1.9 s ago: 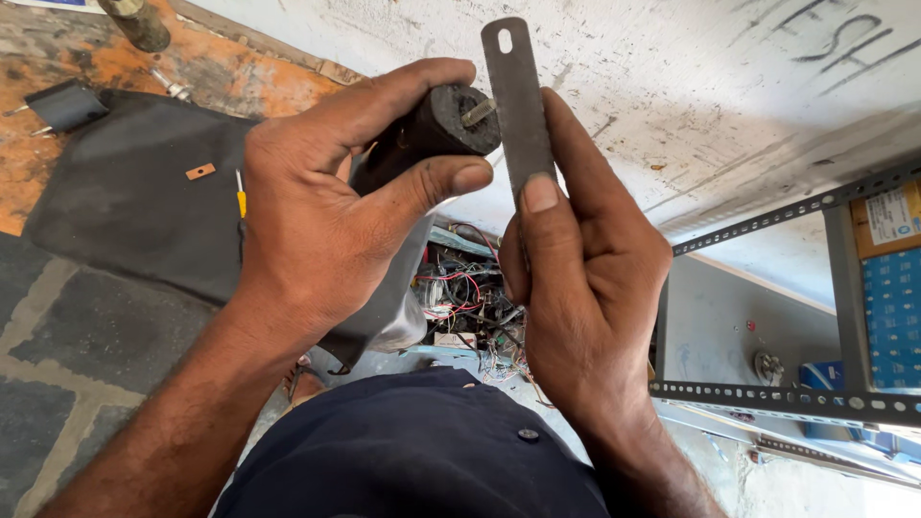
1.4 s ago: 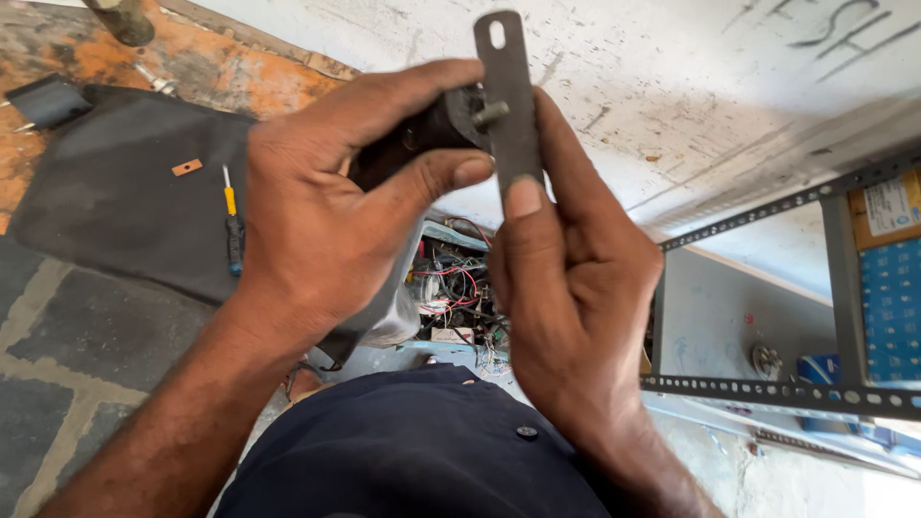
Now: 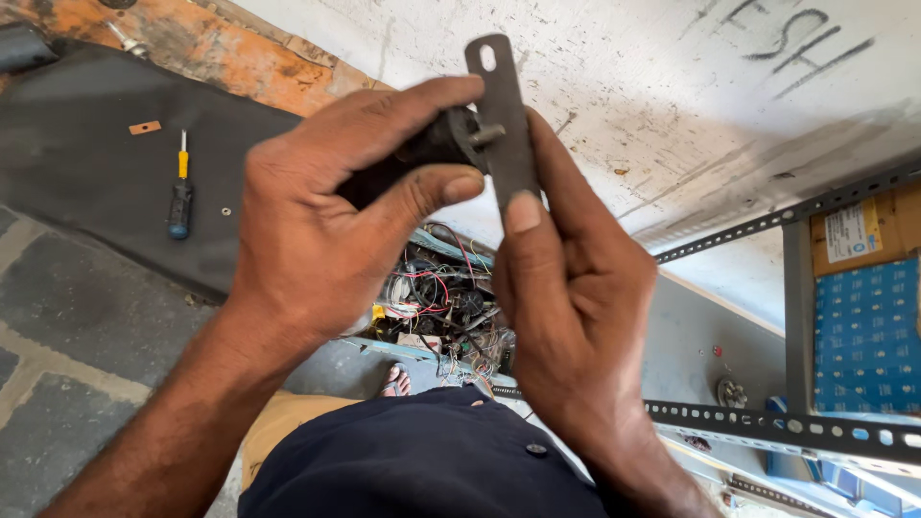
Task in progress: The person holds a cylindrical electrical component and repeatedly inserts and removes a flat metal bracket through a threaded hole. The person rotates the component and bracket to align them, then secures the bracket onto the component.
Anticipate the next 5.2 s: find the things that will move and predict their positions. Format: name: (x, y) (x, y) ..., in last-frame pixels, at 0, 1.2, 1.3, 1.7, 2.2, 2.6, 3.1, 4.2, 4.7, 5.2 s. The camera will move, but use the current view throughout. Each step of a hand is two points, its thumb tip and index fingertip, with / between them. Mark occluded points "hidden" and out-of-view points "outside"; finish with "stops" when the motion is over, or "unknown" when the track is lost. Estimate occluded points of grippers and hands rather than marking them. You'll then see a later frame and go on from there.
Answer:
black cylindrical component with threaded stud: (417, 154) (446, 150) (453, 143) (445, 132) (447, 139) (448, 141) (456, 127) (463, 122) (453, 131) (453, 128)
flat metal strip with slotted hole: (509, 147) (545, 121) (552, 112) (540, 134) (536, 134) (539, 137) (545, 149) (553, 130) (549, 105) (551, 98)
left hand: (484, 193)/(473, 102) (514, 184)/(499, 95) (513, 181)/(502, 95) (500, 172)/(496, 79) (513, 175)/(511, 75) (506, 181)/(504, 84) (500, 171)/(502, 88) (527, 163)/(521, 71) (501, 174)/(503, 74) (502, 168)/(500, 75)
right hand: (530, 198)/(536, 119) (550, 180)/(559, 91) (557, 167)/(571, 76) (548, 185)/(566, 98) (552, 207)/(563, 125) (549, 210)/(557, 134) (546, 186)/(569, 100) (559, 199)/(570, 116) (551, 177)/(565, 88) (549, 164)/(563, 74)

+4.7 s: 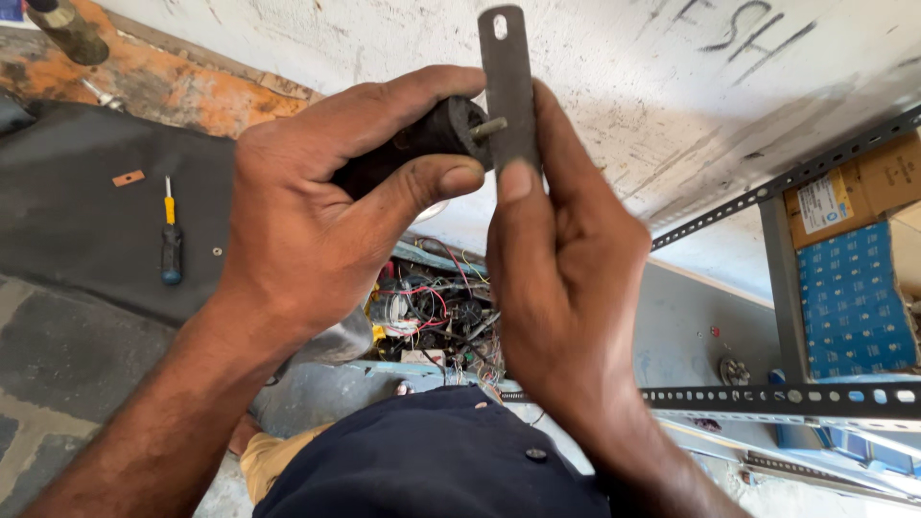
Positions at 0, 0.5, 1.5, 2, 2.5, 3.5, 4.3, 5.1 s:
black cylindrical component with threaded stud: (417, 145) (417, 143) (397, 143) (406, 167) (400, 168) (417, 156) (445, 181) (424, 223)
flat metal strip with slotted hole: (511, 115) (512, 108) (495, 156) (502, 128) (505, 113) (524, 117) (529, 118) (546, 123)
left hand: (467, 185)/(462, 88) (467, 179)/(460, 89) (472, 177)/(459, 80) (473, 196)/(457, 106) (462, 200)/(446, 101) (481, 185)/(463, 90) (486, 180)/(482, 118) (490, 228)/(419, 180)
right hand: (516, 185)/(526, 98) (513, 172)/(523, 85) (504, 225)/(527, 133) (515, 212)/(531, 120) (514, 212)/(527, 119) (534, 194)/(541, 107) (547, 200)/(548, 131) (566, 175)/(559, 108)

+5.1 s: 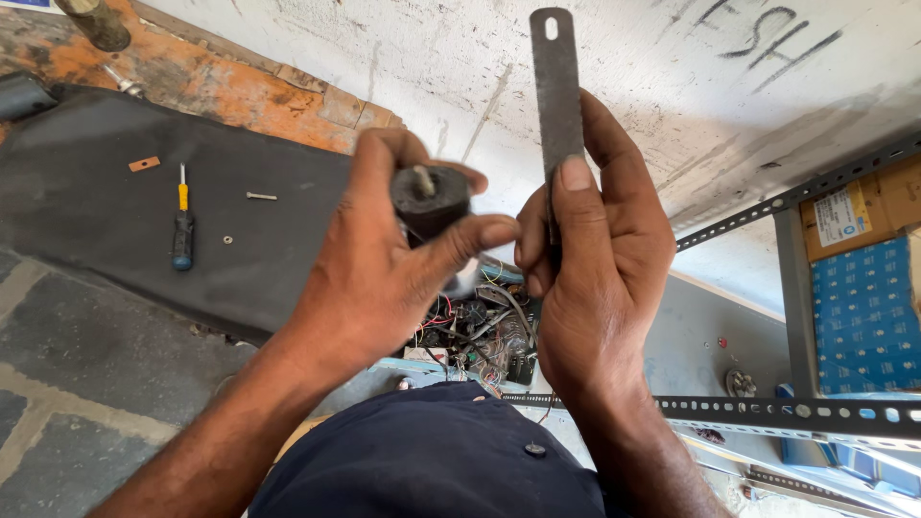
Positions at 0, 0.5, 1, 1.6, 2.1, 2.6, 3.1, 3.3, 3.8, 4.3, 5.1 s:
black cylindrical component with threaded stud: (436, 219) (403, 207) (400, 199) (412, 204) (405, 206) (402, 193) (386, 184) (384, 178) (390, 181) (402, 203) (389, 213)
flat metal strip with slotted hole: (561, 122) (463, 189) (450, 185) (461, 163) (450, 167) (453, 166) (437, 186) (437, 185) (443, 161) (451, 156) (444, 170)
left hand: (503, 225)/(432, 176) (461, 206)/(410, 180) (464, 197)/(401, 165) (458, 205)/(407, 169) (465, 205)/(411, 166) (466, 175)/(405, 158) (442, 159)/(382, 158) (435, 168)/(386, 153) (447, 160)/(387, 157) (446, 190)/(389, 174) (429, 190)/(375, 188)
right hand: (580, 175)/(575, 109) (482, 245)/(489, 162) (472, 238)/(477, 150) (482, 225)/(491, 138) (469, 226)/(478, 141) (472, 240)/(488, 143) (469, 268)/(482, 173) (457, 254)/(471, 147) (470, 238)/(486, 142) (462, 231)/(482, 131) (467, 256)/(479, 167)

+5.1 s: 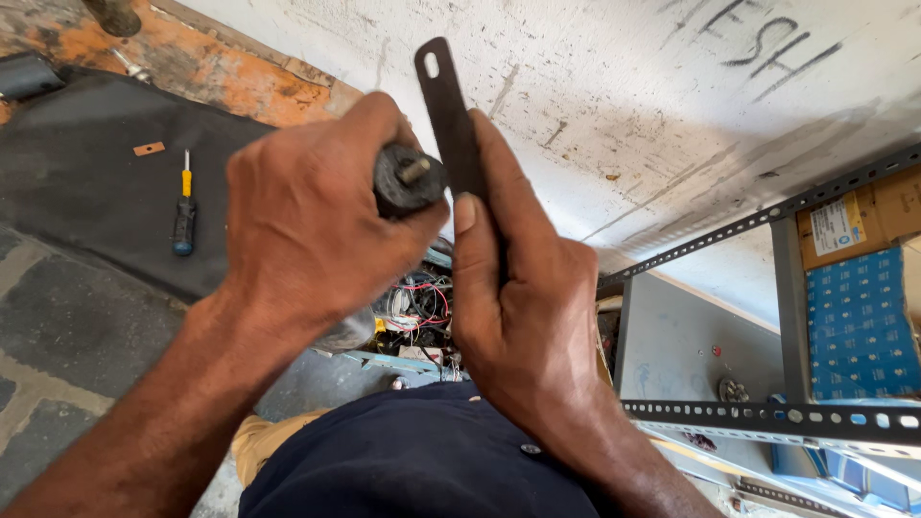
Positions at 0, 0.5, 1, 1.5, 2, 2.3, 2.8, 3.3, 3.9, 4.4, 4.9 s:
black cylindrical component with threaded stud: (399, 190) (386, 187) (368, 187) (373, 198) (402, 157) (418, 160) (418, 171) (401, 157) (394, 160) (401, 173) (414, 169)
flat metal strip with slotted hole: (456, 145) (437, 156) (422, 182) (430, 205) (527, 142) (484, 172) (474, 165) (460, 161) (445, 166) (450, 163) (467, 136)
left hand: (439, 169)/(386, 165) (444, 168)/(383, 160) (440, 173)/(392, 143) (423, 192)/(380, 173) (456, 171)/(401, 136) (457, 173)/(411, 122) (441, 170)/(400, 134) (434, 164)/(380, 115) (429, 176)/(378, 122) (438, 181)/(385, 138) (443, 174)/(400, 134)
right hand: (475, 231)/(491, 144) (452, 220)/(461, 116) (448, 249)/(461, 145) (439, 245)/(452, 150) (538, 240)/(561, 150) (500, 242)/(528, 148) (483, 210)/(512, 107) (473, 213)/(491, 114) (462, 218)/(482, 117) (468, 226)/(481, 133) (480, 202)/(496, 112)

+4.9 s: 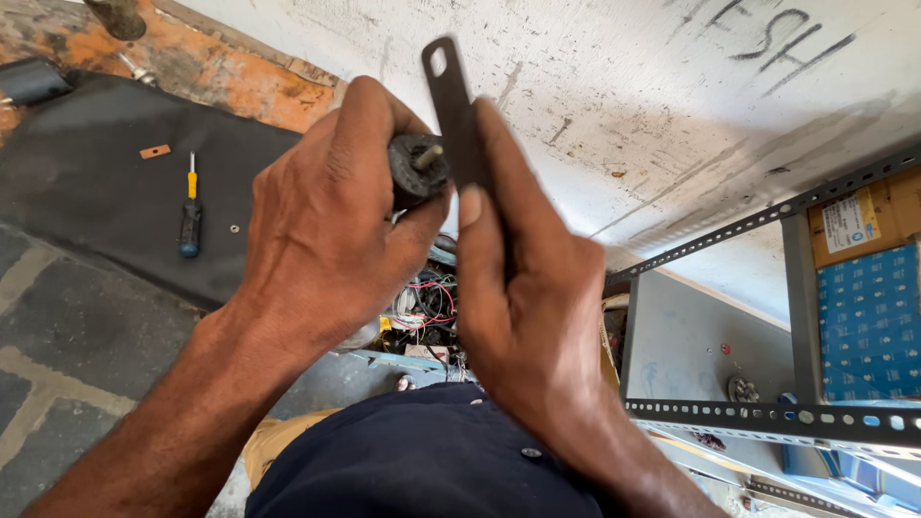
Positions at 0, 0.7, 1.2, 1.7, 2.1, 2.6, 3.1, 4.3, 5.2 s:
black cylindrical component with threaded stud: (412, 174) (394, 186) (403, 178) (415, 176) (419, 158) (405, 153) (413, 161) (417, 161) (409, 160)
flat metal strip with slotted hole: (463, 141) (436, 172) (447, 171) (461, 154) (537, 124) (465, 156) (466, 147) (479, 125) (465, 130)
left hand: (442, 179)/(397, 139) (446, 194)/(388, 151) (447, 195)/(396, 147) (457, 190)/(409, 134) (472, 170)/(416, 130) (457, 145)/(394, 121) (458, 140)/(403, 129) (455, 136)/(406, 125) (445, 139)/(394, 126)
right hand: (477, 208)/(493, 116) (461, 233)/(471, 139) (453, 196)/(470, 84) (474, 205)/(496, 112) (544, 202)/(564, 131) (479, 208)/(504, 117) (483, 214)/(514, 127) (484, 205)/(518, 111) (471, 210)/(504, 120)

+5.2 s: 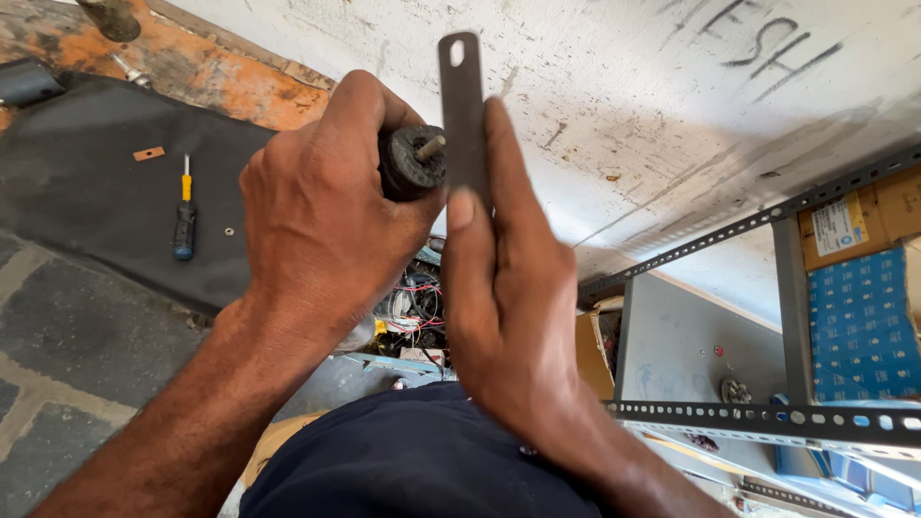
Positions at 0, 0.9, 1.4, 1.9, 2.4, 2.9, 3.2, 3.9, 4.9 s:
black cylindrical component with threaded stud: (409, 167) (409, 159) (416, 164) (411, 169) (409, 165) (433, 178) (425, 151) (366, 177) (415, 167)
flat metal strip with slotted hole: (465, 138) (470, 131) (475, 123) (469, 130) (467, 128) (501, 132) (520, 135) (433, 165) (460, 101)
left hand: (444, 146)/(394, 133) (442, 135)/(398, 125) (464, 148)/(406, 128) (459, 153)/(401, 133) (459, 144)/(402, 125) (512, 203)/(482, 142) (495, 174)/(409, 111) (400, 188)/(369, 166) (437, 182)/(424, 144)
right hand: (471, 216)/(503, 128) (468, 199)/(506, 107) (472, 184)/(505, 94) (467, 196)/(497, 103) (469, 203)/(510, 115) (464, 215)/(431, 195) (490, 204)/(465, 192) (459, 210)/(467, 120) (471, 168)/(493, 68)

